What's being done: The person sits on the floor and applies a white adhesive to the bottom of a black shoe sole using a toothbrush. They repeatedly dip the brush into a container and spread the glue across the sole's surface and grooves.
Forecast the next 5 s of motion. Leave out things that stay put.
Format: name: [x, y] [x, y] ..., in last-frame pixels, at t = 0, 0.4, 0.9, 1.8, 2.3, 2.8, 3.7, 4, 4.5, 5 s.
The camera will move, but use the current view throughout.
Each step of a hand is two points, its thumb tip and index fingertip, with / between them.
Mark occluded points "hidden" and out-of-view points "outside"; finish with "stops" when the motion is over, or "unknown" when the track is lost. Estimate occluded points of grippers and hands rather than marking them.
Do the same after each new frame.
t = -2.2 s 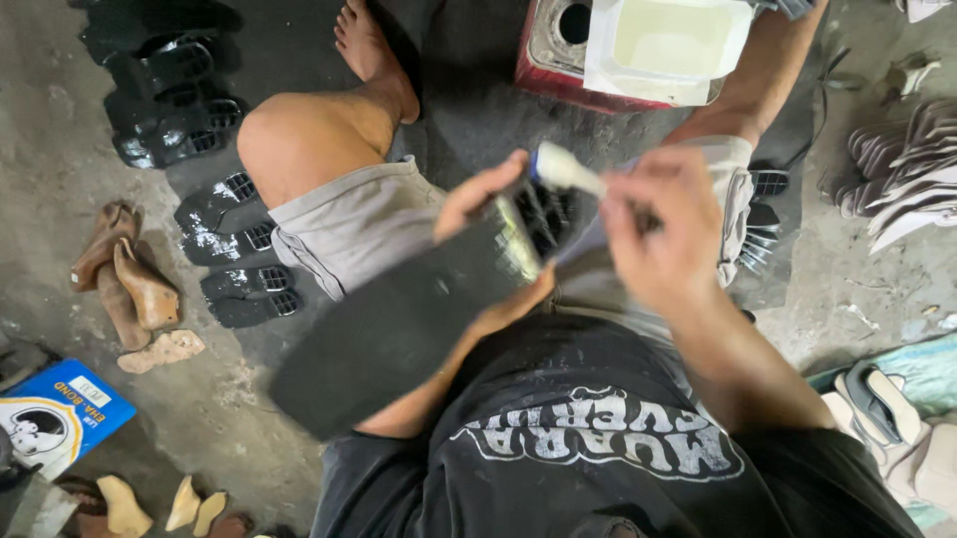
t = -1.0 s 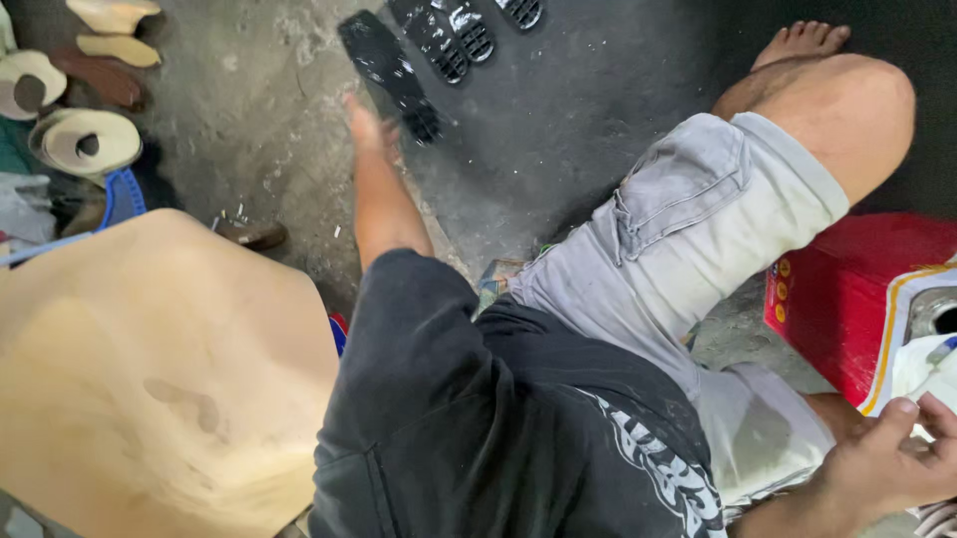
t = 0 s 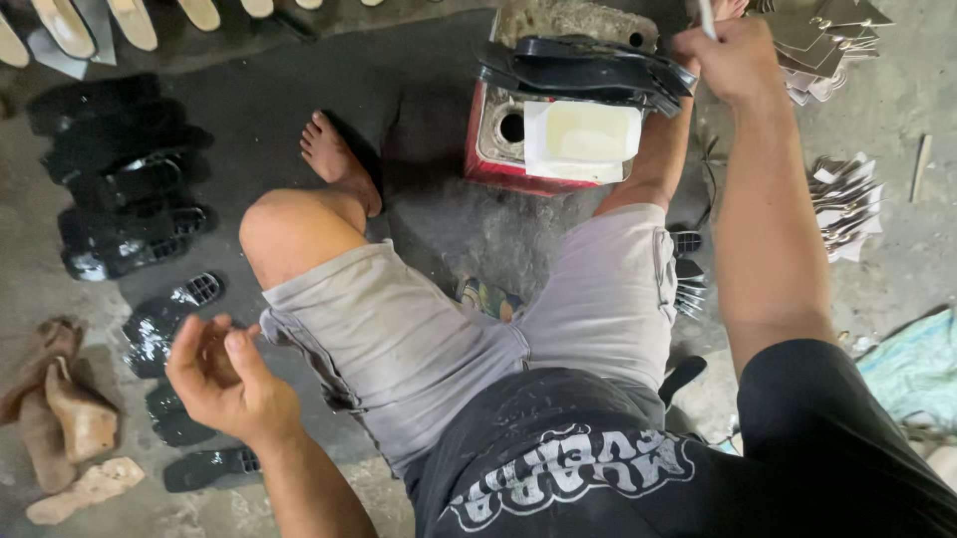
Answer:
white and blue toothbrush: [707, 18] [709, 32] [581, 269] [604, 207] [537, 311] [550, 308] [578, 226] [570, 312] [607, 149] [545, 272]
black shoe sole: [601, 54] [599, 50] [425, 210] [489, 309] [507, 312] [492, 314] [486, 334] [482, 311] [497, 320] [514, 281]
left hand: [231, 337]/[195, 325] [297, 321]/[262, 306] [439, 197]/[380, 139] [396, 280]/[483, 235] [414, 278]/[497, 223] [387, 290]/[499, 241] [368, 318]/[504, 281] [374, 294]/[492, 265] [416, 291]/[496, 264] [395, 279]/[487, 219]
right hand: [675, 48]/[677, 47] [679, 66]/[684, 57] [569, 282]/[565, 265] [625, 225]/[621, 212] [557, 297]/[552, 290] [572, 298]/[568, 288] [606, 236]/[602, 228] [597, 296]/[589, 291] [640, 164]/[633, 158] [571, 277]/[567, 264]

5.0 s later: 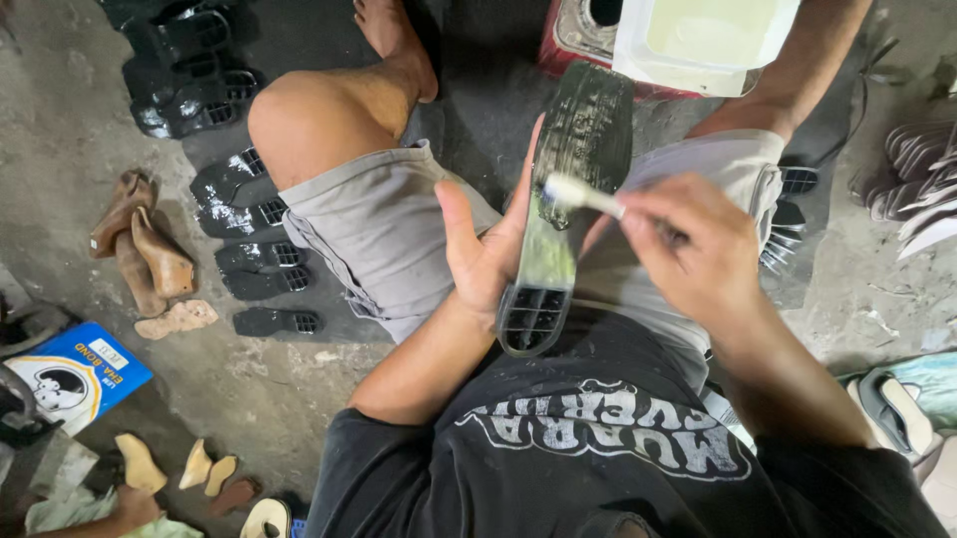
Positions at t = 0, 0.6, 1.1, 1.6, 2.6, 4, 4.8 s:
white and blue toothbrush: [606, 203] [600, 219] [634, 162] [668, 288] [776, 70] [655, 213] [626, 124]
black shoe sole: [565, 206] [563, 210] [567, 202] [533, 146] [524, 134] [466, 279] [436, 282]
left hand: [420, 184]/[548, 123] [423, 199]/[551, 120] [407, 190]/[547, 112] [413, 170]/[527, 95] [514, 217]/[531, 164] [551, 230]/[526, 207] [553, 216]/[512, 173]
right hand: [637, 216]/[636, 199] [629, 228]/[633, 217] [658, 199]/[662, 188] [604, 296]/[611, 254] [791, 91]/[784, 80] [667, 213]/[676, 205] [647, 153]/[650, 140]

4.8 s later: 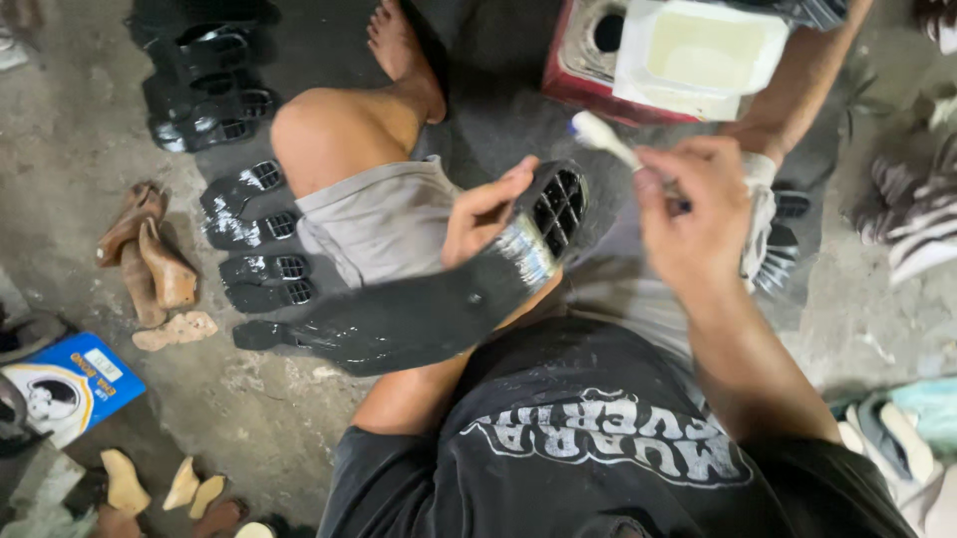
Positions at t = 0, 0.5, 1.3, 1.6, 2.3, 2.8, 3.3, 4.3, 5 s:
white and blue toothbrush: [625, 155] [669, 144] [661, 140] [713, 128] outside [848, 163] [785, 80] [681, 180] [743, 134]
black shoe sole: [449, 299] [295, 187] [273, 218] stops
black shoe sole: hidden hidden hidden hidden outside [675, 277] [585, 259] [630, 252] [608, 250]
left hand: [558, 239]/[520, 199] [261, 216]/[264, 194] [296, 261]/[325, 249] [343, 217]/[343, 219] [370, 197]/[335, 169] [715, 256]/[746, 210] [569, 199]/[610, 192] [536, 191]/[630, 155] [504, 200]/[628, 175]
right hand: [645, 182]/[648, 170] [686, 172]/[683, 158] [678, 169]/[677, 154] [698, 144]/[712, 122] outside [783, 175]/[811, 145] [824, 102]/[810, 84] [714, 199]/[709, 183] [754, 169]/[755, 156]

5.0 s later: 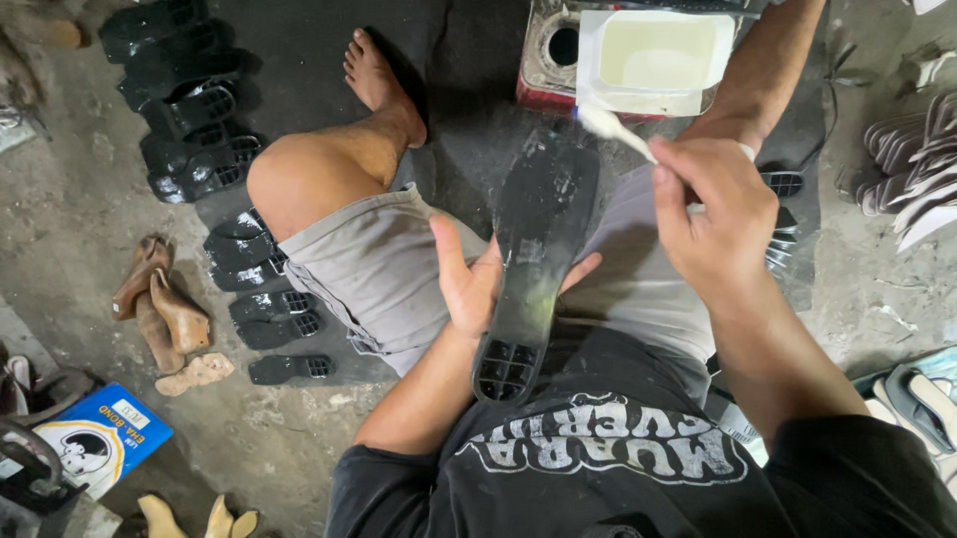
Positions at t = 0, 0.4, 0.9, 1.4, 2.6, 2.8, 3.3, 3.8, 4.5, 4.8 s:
white and blue toothbrush: [634, 142] [637, 156] [620, 162] [714, 98] [605, 198] [595, 210] [579, 307] [594, 310] [696, 81] [708, 66]
black shoe sole: [532, 262] [525, 269] [528, 268] [528, 268] [575, 233] [567, 223] [548, 198] [510, 191] [505, 138] [507, 129]
left hand: [430, 223]/[542, 188] [415, 220]/[548, 193] [415, 222]/[549, 195] [467, 219]/[541, 211] [446, 227]/[568, 187] [431, 231]/[555, 175] [410, 231]/[528, 155] [383, 212]/[496, 142] [505, 220]/[538, 194] [501, 224]/[534, 191]
right hand: [650, 174]/[647, 162] [668, 177]/[667, 164] [672, 176]/[669, 168] [722, 122]/[718, 116] [641, 212]/[636, 198] [631, 215]/[629, 204] [615, 289]/[610, 277] [620, 315]/[613, 283] [709, 114]/[713, 99] [743, 88]/[742, 80]

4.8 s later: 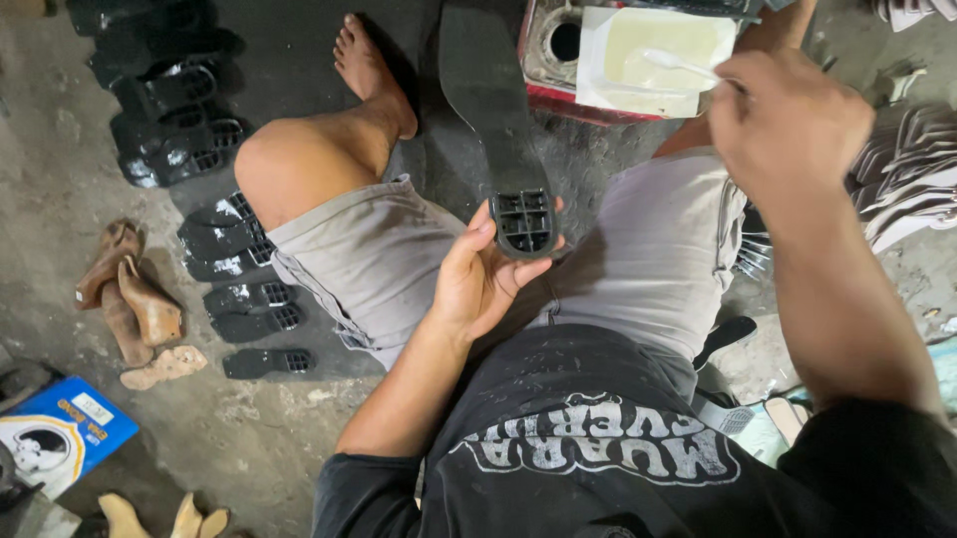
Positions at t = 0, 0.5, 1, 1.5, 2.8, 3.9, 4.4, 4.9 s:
white and blue toothbrush: [695, 70] [619, 216] [625, 219] [609, 241] [652, 142] outside [659, 208] [733, 60]
black shoe sole: [499, 127] [480, 128] [387, 208] [476, 300] [256, 269] [276, 295] stops
black shoe sole: hidden hidden hidden hidden hidden outside [459, 133] [540, 276]
left hand: [492, 222]/[525, 190] [516, 257]/[525, 214] [528, 274]/[513, 187] [557, 248]/[526, 227] [296, 288]/[306, 274] [394, 231]/[349, 194] [462, 156]/[478, 100] [504, 212]/[581, 218]
right hand: [729, 93]/[728, 84] [636, 229]/[636, 214] [645, 218]/[654, 214] [630, 244]/[637, 238] [670, 170]/[676, 160] outside [643, 239]/[658, 189] [779, 82]/[767, 66]

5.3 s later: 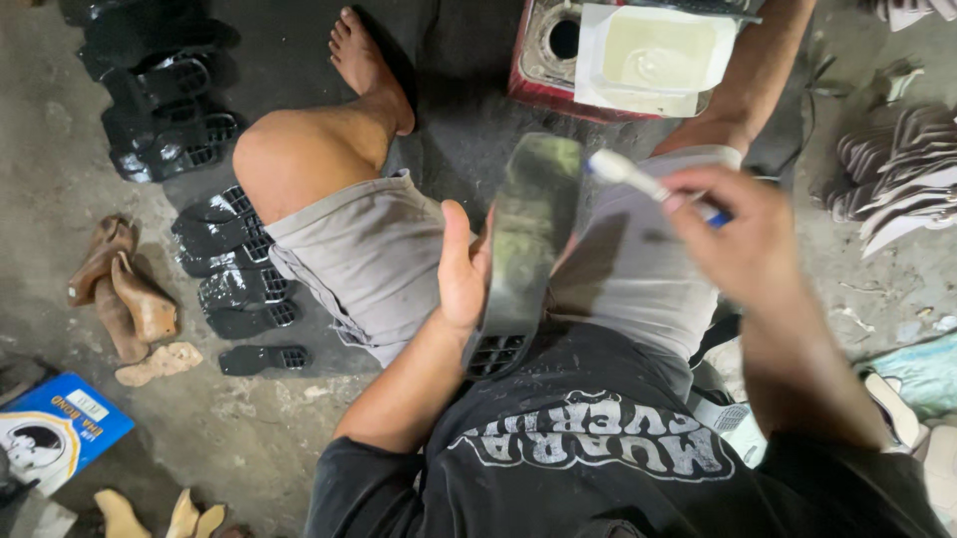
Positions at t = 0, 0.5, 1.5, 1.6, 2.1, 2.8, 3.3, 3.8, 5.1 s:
white and blue toothbrush: [652, 187] [569, 266] [635, 223] [660, 178] [602, 280] [701, 155] [567, 291] [577, 268] [673, 146]
black shoe sole: [526, 254] [545, 261] [518, 266] [527, 276] [508, 244] [528, 220] [549, 213] [551, 208] [535, 160]
left hand: [447, 205]/[533, 180] [437, 220]/[539, 164] [387, 234]/[525, 190] [389, 236]/[531, 200] [399, 212]/[519, 197] [403, 210]/[536, 178] [400, 223]/[523, 155] [409, 232]/[524, 149] [540, 259]/[553, 183]
right hand: [670, 199]/[667, 179] [605, 252]/[596, 241] [667, 228]/[662, 216] [687, 200]/[684, 188] [647, 257]/[641, 251] [725, 173]/[724, 159] [602, 274]/[601, 266] [608, 266]/[609, 262] [677, 187]/[689, 152]

